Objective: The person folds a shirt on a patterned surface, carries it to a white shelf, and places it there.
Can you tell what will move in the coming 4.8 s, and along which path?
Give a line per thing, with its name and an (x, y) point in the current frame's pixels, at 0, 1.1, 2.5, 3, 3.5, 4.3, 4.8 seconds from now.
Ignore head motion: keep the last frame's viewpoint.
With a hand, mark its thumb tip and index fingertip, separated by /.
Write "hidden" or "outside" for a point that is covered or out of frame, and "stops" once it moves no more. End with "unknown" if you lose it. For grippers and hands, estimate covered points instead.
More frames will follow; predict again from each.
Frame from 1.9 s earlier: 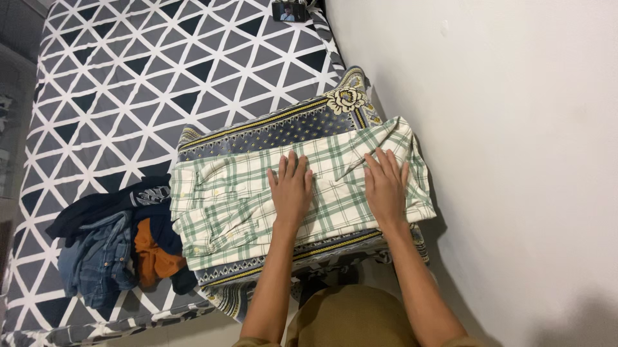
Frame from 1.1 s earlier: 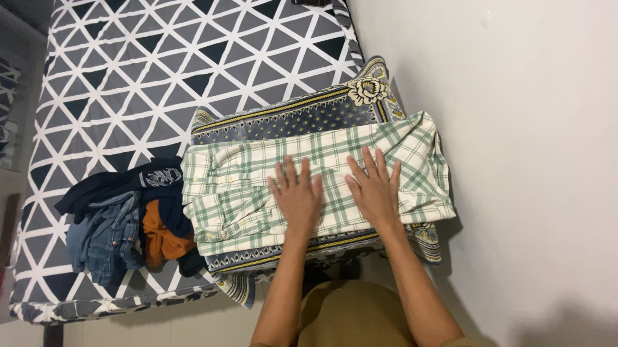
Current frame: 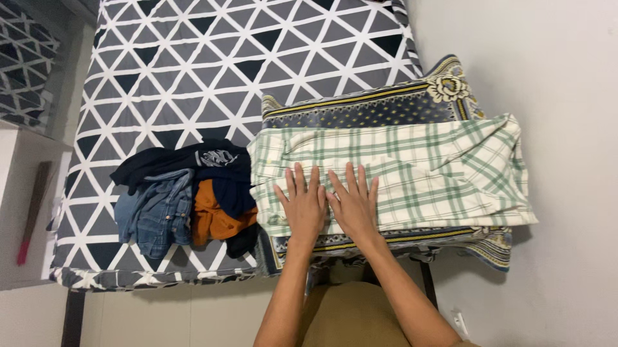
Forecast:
green and white plaid shirt: (391, 177) (376, 182) (370, 185) (370, 180) (369, 183) (391, 186) (397, 184)
left hand: (321, 188)/(313, 169) (254, 208)/(254, 200) (221, 217)/(231, 212) (237, 185)/(257, 180) (247, 167)/(253, 164) (313, 151)/(316, 139) (334, 176)/(340, 164)
right hand: (329, 195)/(331, 173) (264, 230)/(263, 209) (267, 229)/(250, 196) (261, 228)/(249, 201) (267, 232)/(251, 203) (324, 217)/(330, 195) (353, 217)/(349, 214)

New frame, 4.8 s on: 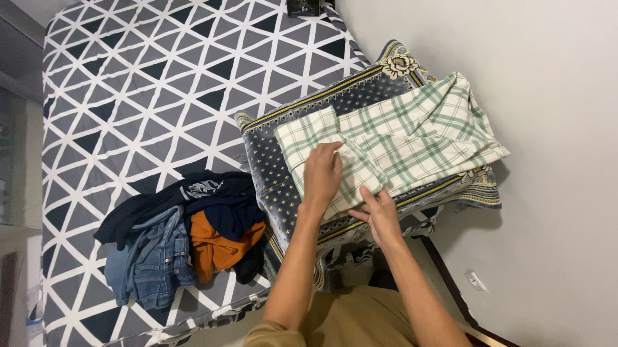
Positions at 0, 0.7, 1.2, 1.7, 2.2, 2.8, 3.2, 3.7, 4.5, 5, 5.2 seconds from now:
green and white plaid shirt: (394, 147) (386, 148) (389, 144) (398, 143) (402, 137) (400, 139) (406, 129) (361, 149) (362, 147) (365, 144) (367, 137)
left hand: (337, 155)/(339, 143) (328, 169)/(322, 151) (329, 172)/(324, 153) (339, 169)/(332, 149) (325, 164)/(316, 150) (318, 160)/(310, 163) (320, 138)/(313, 131) (268, 166)/(263, 164) (308, 162)/(310, 145) (322, 161)/(310, 145) (344, 156)/(325, 138)
right hand: (363, 189)/(359, 189) (372, 188)/(370, 183) (390, 182)/(394, 171) (342, 168)/(336, 147) (344, 168)/(337, 149) (346, 168)/(341, 146) (349, 149)/(340, 128) (298, 176)/(288, 156) (314, 152)/(317, 136) (352, 142)/(350, 126) (373, 133)/(371, 120)

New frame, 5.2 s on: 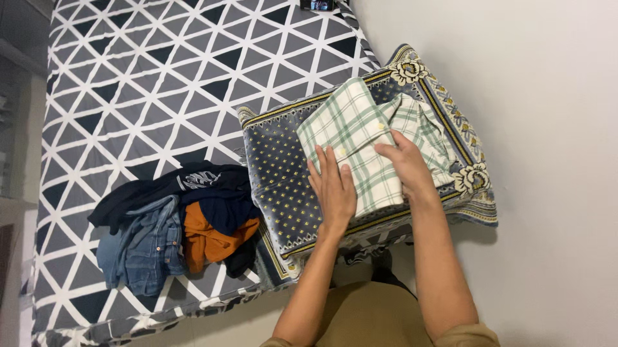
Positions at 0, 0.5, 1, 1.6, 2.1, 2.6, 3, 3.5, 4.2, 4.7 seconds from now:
green and white plaid shirt: (371, 149) (388, 138) (390, 139) (388, 137) (389, 141) stops
left hand: (346, 167)/(328, 147) (396, 151)/(377, 132) (407, 146)/(388, 130) (415, 145)/(397, 127) (393, 139)/(382, 125) (394, 141)/(381, 125) (387, 147)/(374, 133) (376, 155)/(363, 138) (379, 159)/(366, 138) (402, 179)/(397, 156)
right hand: (377, 146)/(376, 131) (424, 127)/(415, 118) (430, 129)/(429, 113) (423, 127)/(413, 104) (403, 124)/(402, 103) (402, 126)/(401, 105) (404, 130)/(403, 109) (395, 142)/(396, 118) (395, 144)/(397, 120) (401, 152)/(401, 129)

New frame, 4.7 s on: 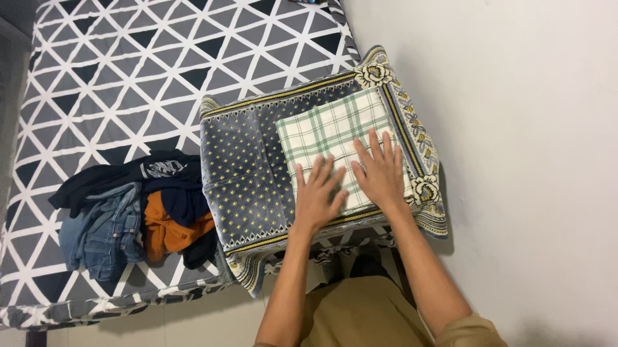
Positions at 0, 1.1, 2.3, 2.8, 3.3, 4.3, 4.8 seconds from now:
left hand: (346, 191)/(344, 167) (342, 200)/(343, 188) (339, 207)/(355, 178) (350, 179)/(350, 158) (337, 177)/(319, 153) (323, 155)/(312, 137) (312, 153)/(296, 138)
right hand: (353, 162)/(356, 139) (390, 186)/(387, 172) (407, 194)/(392, 177) (354, 170)/(360, 147) (369, 167)/(375, 147) (349, 145)/(352, 123) (351, 142)/(357, 121)

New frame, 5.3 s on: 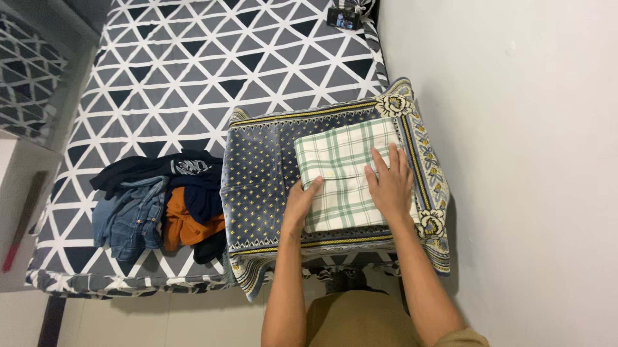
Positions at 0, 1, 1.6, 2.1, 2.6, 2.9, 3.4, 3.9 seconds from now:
green and white plaid shirt: (351, 175) (362, 126) (357, 162) (353, 164) (350, 173) stops
left hand: (321, 178)/(319, 179) (356, 171)/(381, 151) (355, 206)/(358, 184) (315, 187)/(303, 174) (304, 182)/(301, 183) (302, 172)/(300, 176) (295, 149)/(294, 152) (295, 146)/(291, 149)
right hand: (367, 169)/(374, 151) (405, 128)/(372, 115) (409, 157)/(405, 148) (395, 169)/(402, 154) (392, 168)/(401, 158) (385, 152)/(393, 144) (382, 132)/(383, 133) (385, 121)/(385, 122)

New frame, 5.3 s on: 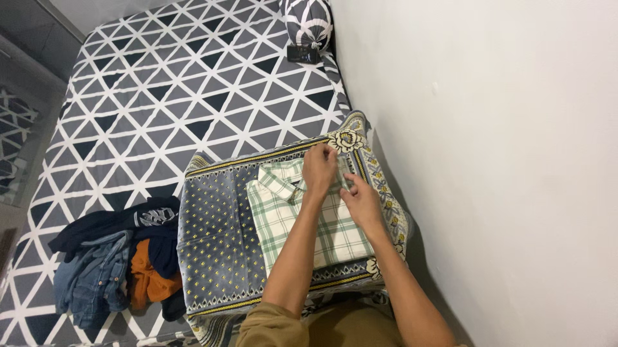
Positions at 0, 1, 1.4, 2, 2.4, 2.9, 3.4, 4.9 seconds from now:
left hand: (334, 152)/(332, 153) (331, 166)/(337, 156) (335, 166)/(338, 159) (337, 163)/(339, 155) (343, 162)/(343, 157) (343, 159)/(342, 158) (341, 158)/(339, 158) (257, 237)/(253, 232)
right hand: (341, 192)/(345, 175) (342, 198)/(348, 187) (346, 194)/(349, 193) (345, 193)/(351, 189) (347, 191)/(352, 190) (347, 194)/(354, 199) (348, 195)/(357, 205) (305, 233)/(306, 208)

